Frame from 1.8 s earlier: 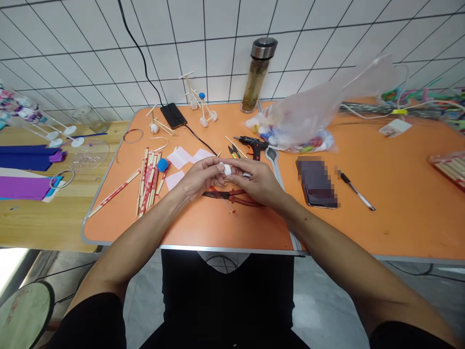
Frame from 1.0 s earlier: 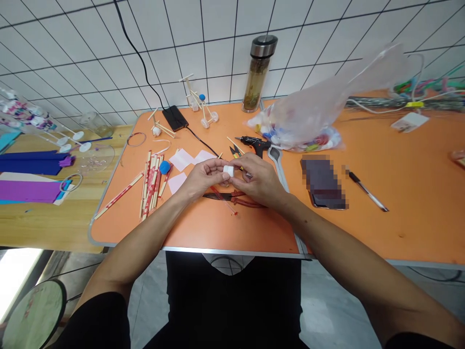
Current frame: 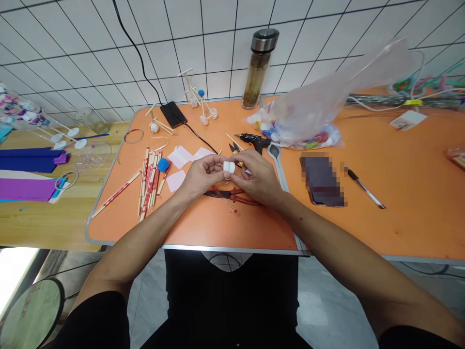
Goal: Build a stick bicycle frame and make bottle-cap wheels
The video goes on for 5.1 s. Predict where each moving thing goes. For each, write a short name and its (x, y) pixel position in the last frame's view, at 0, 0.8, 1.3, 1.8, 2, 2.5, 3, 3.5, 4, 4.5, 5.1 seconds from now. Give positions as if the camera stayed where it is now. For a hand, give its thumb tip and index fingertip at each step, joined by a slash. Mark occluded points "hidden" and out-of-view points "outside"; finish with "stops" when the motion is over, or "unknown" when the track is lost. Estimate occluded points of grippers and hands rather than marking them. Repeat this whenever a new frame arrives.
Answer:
small white bottle cap: (226, 167) (226, 171) (186, 140) (173, 135) (181, 138) (205, 153) (218, 167) (220, 169) stops
white bottle cap: (232, 168) (231, 172) (190, 143) (177, 137) (185, 140) (209, 155) (223, 168) (225, 169) stops
left hand: (235, 179)/(229, 164) (238, 177)/(230, 170) (196, 140)/(188, 135) (181, 130)/(173, 131) (190, 137)/(182, 135) (215, 156)/(207, 151) (228, 177)/(216, 162) (230, 176)/(221, 167) (234, 173)/(221, 168) (232, 169)/(221, 168) (233, 175)/(221, 166)
right hand: (228, 171)/(226, 163) (230, 176)/(223, 168) (379, 77)/(357, 76) (347, 99)/(334, 102) (285, 136)/(275, 117) (256, 145)/(250, 131) (218, 172)/(215, 165) (221, 174)/(218, 168) (221, 174)/(219, 168) (220, 175)/(219, 169) (224, 172)/(219, 168)

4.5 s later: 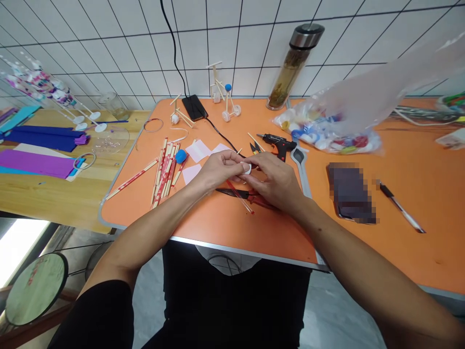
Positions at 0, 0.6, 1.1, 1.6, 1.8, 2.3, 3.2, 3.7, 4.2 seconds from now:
left hand: (259, 166)/(243, 165) (259, 173)/(244, 163) (259, 176)/(243, 160) (258, 175)/(243, 160) (256, 171)/(245, 160) stops

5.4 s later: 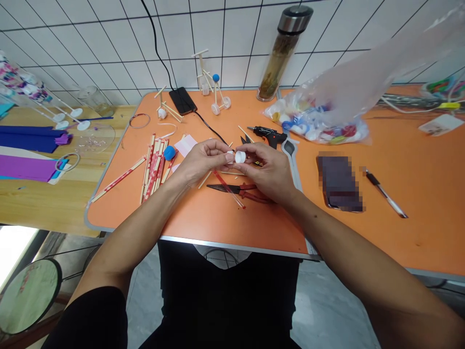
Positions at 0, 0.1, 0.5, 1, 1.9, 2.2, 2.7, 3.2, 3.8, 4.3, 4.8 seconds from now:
small white bottle cap: (230, 157) (228, 155) (213, 152) hidden hidden hidden hidden hidden hidden hidden hidden
white bottle cap: (240, 157) (241, 156) (241, 153) (242, 152) (204, 136) (207, 139) (216, 141) (220, 147) (224, 149) (222, 143) (230, 154)
yellow and black thread snips: (246, 141) (246, 141) (246, 141) (246, 141) (246, 141) (246, 141) (246, 146) (245, 138) (241, 143) (257, 147) (254, 152)
left hand: (239, 155)/(229, 153) (235, 156)/(227, 151) (215, 157)/(213, 156) (211, 157)/(213, 155) (217, 133)/(202, 135) (218, 140)/(211, 136) (214, 141)/(220, 132) (226, 143)/(224, 141) (230, 145)/(231, 141) (224, 141)/(228, 135) (234, 155)/(236, 148)
right hand: (232, 164)/(234, 153) (233, 164)/(235, 152) (235, 164)/(238, 150) (236, 159)/(238, 147) (292, 113)/(301, 101) (291, 117)/(288, 112) (249, 151)/(255, 152) (255, 145)/(253, 145) (244, 151)/(245, 150) (247, 152)/(250, 154) (246, 149)/(246, 154)

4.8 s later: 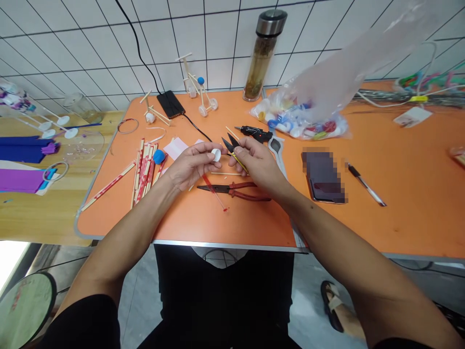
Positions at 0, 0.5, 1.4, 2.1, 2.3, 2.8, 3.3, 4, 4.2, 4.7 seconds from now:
white bottle cap: (216, 155) (216, 155) (208, 146) (209, 146) (210, 147) (209, 145) (208, 143) (227, 176) (223, 164) (208, 144)
yellow and black thread snips: (235, 153) (228, 158) (244, 146) (306, 125) (322, 120) (326, 121) (327, 121) (314, 123) (312, 125) (306, 123)
left hand: (220, 157)/(221, 150) (221, 155)/(221, 149) (207, 146)/(211, 140) (207, 146)/(212, 140) (209, 147)/(213, 141) (208, 145)/(212, 141) (206, 141)/(211, 139) (228, 180)/(237, 171) (226, 172)/(231, 158) (208, 138)/(213, 141)
right hand: (231, 150)/(232, 155) (227, 163)/(223, 150) (237, 136)/(237, 145) (306, 105)/(303, 114) (322, 104)/(319, 113) (328, 103)/(327, 113) (329, 104)/(326, 113) (321, 112)/(323, 118) (319, 112)/(321, 118) (311, 106)/(307, 115)

